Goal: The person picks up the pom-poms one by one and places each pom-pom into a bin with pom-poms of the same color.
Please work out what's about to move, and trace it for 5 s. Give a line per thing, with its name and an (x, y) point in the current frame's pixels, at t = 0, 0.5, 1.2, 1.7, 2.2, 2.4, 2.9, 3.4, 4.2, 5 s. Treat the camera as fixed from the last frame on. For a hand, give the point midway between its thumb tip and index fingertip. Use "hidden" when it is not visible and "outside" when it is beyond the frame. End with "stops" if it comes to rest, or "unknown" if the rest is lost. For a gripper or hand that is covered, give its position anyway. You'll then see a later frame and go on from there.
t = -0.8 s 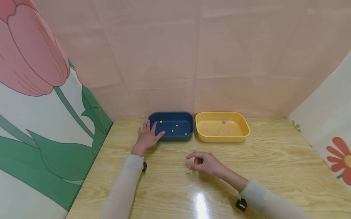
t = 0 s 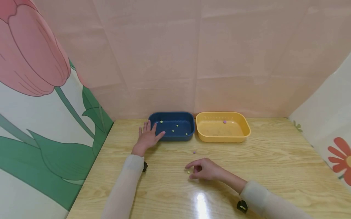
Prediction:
small yellow pom-pom: (189, 173) (189, 173) (190, 174) (189, 170) (189, 159) (189, 154) (188, 145) (185, 138) (185, 127) (184, 123)
right hand: (195, 174) (194, 174) (196, 176) (195, 171) (195, 161) (195, 156) (194, 147) (192, 140) (190, 128) (191, 124)

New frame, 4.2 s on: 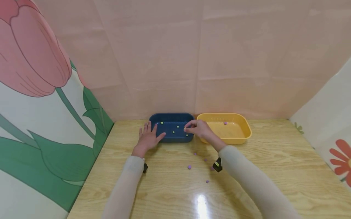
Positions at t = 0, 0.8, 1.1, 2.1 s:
right hand: (191, 130) (191, 125) (192, 124) (194, 120)

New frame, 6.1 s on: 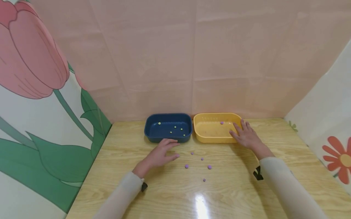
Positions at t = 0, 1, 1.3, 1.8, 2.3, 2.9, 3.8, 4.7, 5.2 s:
large purple pom-pom: (186, 167) (186, 167) (186, 167) (186, 167) (190, 164) (199, 151) (203, 134) (205, 123) (205, 123)
left hand: (186, 150) (193, 164) (194, 166) (195, 168) (198, 166) (206, 152) (212, 134) (212, 124) (209, 122)

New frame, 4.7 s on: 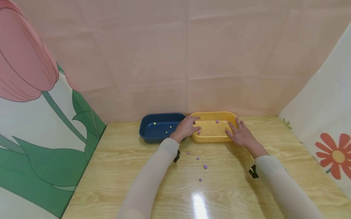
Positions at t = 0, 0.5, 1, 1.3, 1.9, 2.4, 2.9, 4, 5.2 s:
left hand: (208, 123) (205, 122) (203, 128) (202, 132) (202, 139) (200, 144) (198, 149) (196, 153) (195, 155)

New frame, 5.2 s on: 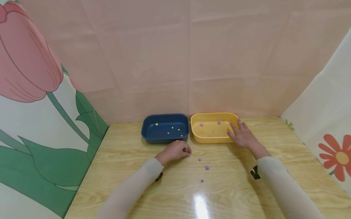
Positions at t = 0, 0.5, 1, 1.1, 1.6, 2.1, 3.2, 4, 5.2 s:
small purple pom-pom: (190, 154) (191, 155) (195, 152) (196, 151) (200, 146) (201, 140) (200, 129) hidden hidden
left hand: (197, 155) (198, 156) (202, 153) (203, 152) (207, 147) (208, 141) (207, 130) (207, 125) (206, 137)

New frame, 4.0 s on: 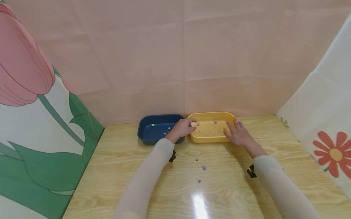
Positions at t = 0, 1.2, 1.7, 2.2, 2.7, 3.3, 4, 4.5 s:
left hand: (204, 125) (202, 137) (202, 144) (204, 150) (206, 155) (206, 158) (205, 160) (204, 163)

